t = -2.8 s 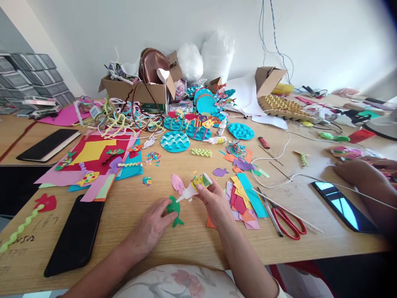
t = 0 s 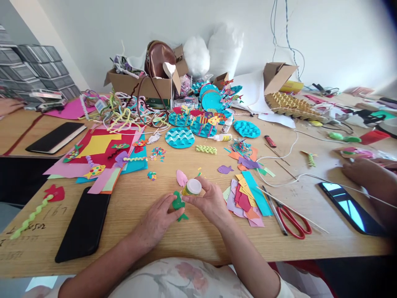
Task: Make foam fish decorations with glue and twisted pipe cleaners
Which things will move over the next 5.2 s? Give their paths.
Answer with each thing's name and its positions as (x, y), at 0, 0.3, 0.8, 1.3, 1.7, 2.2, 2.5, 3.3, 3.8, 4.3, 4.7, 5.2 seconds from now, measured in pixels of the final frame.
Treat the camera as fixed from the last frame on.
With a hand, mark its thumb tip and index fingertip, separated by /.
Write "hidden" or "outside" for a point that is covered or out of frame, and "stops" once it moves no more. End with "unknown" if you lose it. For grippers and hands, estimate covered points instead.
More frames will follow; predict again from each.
white glue bottle with yellow label: (191, 188) (189, 191) (188, 190) (201, 184) (193, 188) (190, 184) (190, 185) (191, 182) (200, 182) (207, 180) (236, 145) (206, 178)
left hand: (176, 214)/(183, 210) (177, 214)/(183, 209) (177, 214)/(183, 209) (174, 214)/(182, 211) (175, 215)/(182, 210) (177, 215)/(183, 210) (178, 214)/(182, 210) (177, 215)/(182, 210) (176, 215)/(184, 211) (172, 213)/(184, 211) (167, 213)/(184, 210) (169, 211)/(183, 210)
right hand: (182, 194)/(189, 192) (180, 193)/(189, 196) (181, 197)/(186, 195) (193, 191)/(198, 184) (185, 198)/(190, 191) (181, 192)/(188, 189) (181, 190)/(190, 192) (182, 192)/(188, 183) (202, 182)/(199, 179) (212, 180)/(207, 177) (246, 142)/(232, 139) (198, 190)/(202, 175)

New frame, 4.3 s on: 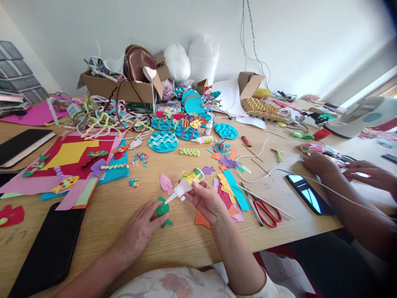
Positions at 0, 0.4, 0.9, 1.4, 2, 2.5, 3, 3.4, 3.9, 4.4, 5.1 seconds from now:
white glue bottle with yellow label: (188, 183) (208, 148) (185, 181) (173, 192) (171, 194) (172, 195) (173, 196) (173, 199) (173, 197) (174, 193) (173, 193)
left hand: (156, 220)/(168, 217) (151, 221)/(168, 215) (153, 219)/(168, 215) (163, 220)/(168, 214) stops
right hand: (192, 182)/(188, 180) (215, 145)/(206, 143) (176, 194)/(181, 178) (165, 201)/(171, 195) (163, 200)/(170, 198) (164, 201)/(171, 200) (163, 206)/(169, 198) (164, 203)/(170, 200) (164, 204)/(171, 200) stops

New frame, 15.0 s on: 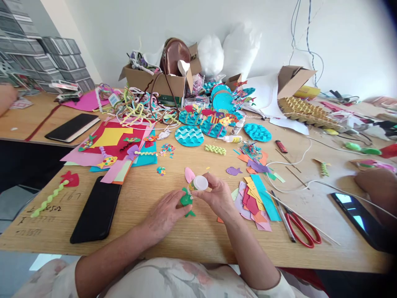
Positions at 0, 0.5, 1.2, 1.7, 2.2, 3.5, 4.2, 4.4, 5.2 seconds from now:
white glue bottle with yellow label: (198, 185) (201, 189) (198, 187) (204, 187) (227, 170) (216, 159) stops
yellow-green twisted pipe cleaner piece: hidden hidden hidden hidden hidden (217, 148) (222, 139) (231, 157) (191, 196)
left hand: (189, 209)/(191, 204) (188, 210)/(190, 206) (188, 209)/(191, 205) (187, 210)/(189, 206) (182, 211)/(191, 208) (181, 209)/(191, 206) (179, 210)/(192, 206) (180, 209)/(191, 207) (183, 209)/(191, 208)
right hand: (190, 192)/(198, 190) (191, 195)/(200, 193) (190, 195)/(198, 193) (195, 195)/(203, 190) (230, 166)/(231, 166) (225, 150)/(220, 152) (221, 142)/(218, 144) (225, 157)/(221, 160) (200, 197)/(192, 200)

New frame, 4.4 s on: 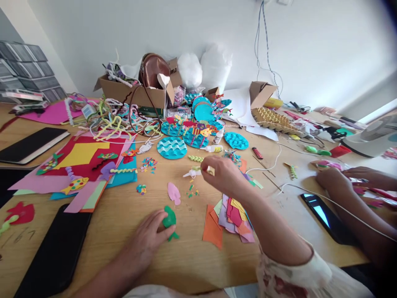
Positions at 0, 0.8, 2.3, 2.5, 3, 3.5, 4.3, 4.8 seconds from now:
green foam fish: (170, 220) (170, 222) (172, 224) (172, 224) (171, 224) (171, 224) (169, 219) (163, 215)
yellow-green twisted pipe cleaner piece: (211, 171) (174, 216) hidden hidden hidden hidden (173, 216) (169, 216)
left hand: (163, 233)/(175, 228) (165, 233)/(174, 229) (168, 227)/(177, 220) (168, 227)/(177, 219) (162, 222)/(176, 218) (169, 225)/(175, 221) (154, 216)/(163, 207) (170, 217)/(167, 199)
right hand: (205, 172)/(202, 175) (184, 215)/(175, 220) (182, 215)/(174, 220) (181, 215)/(174, 220) (182, 214)/(174, 219) (181, 215)/(174, 221) (182, 215)/(173, 217) (179, 216)/(171, 218)

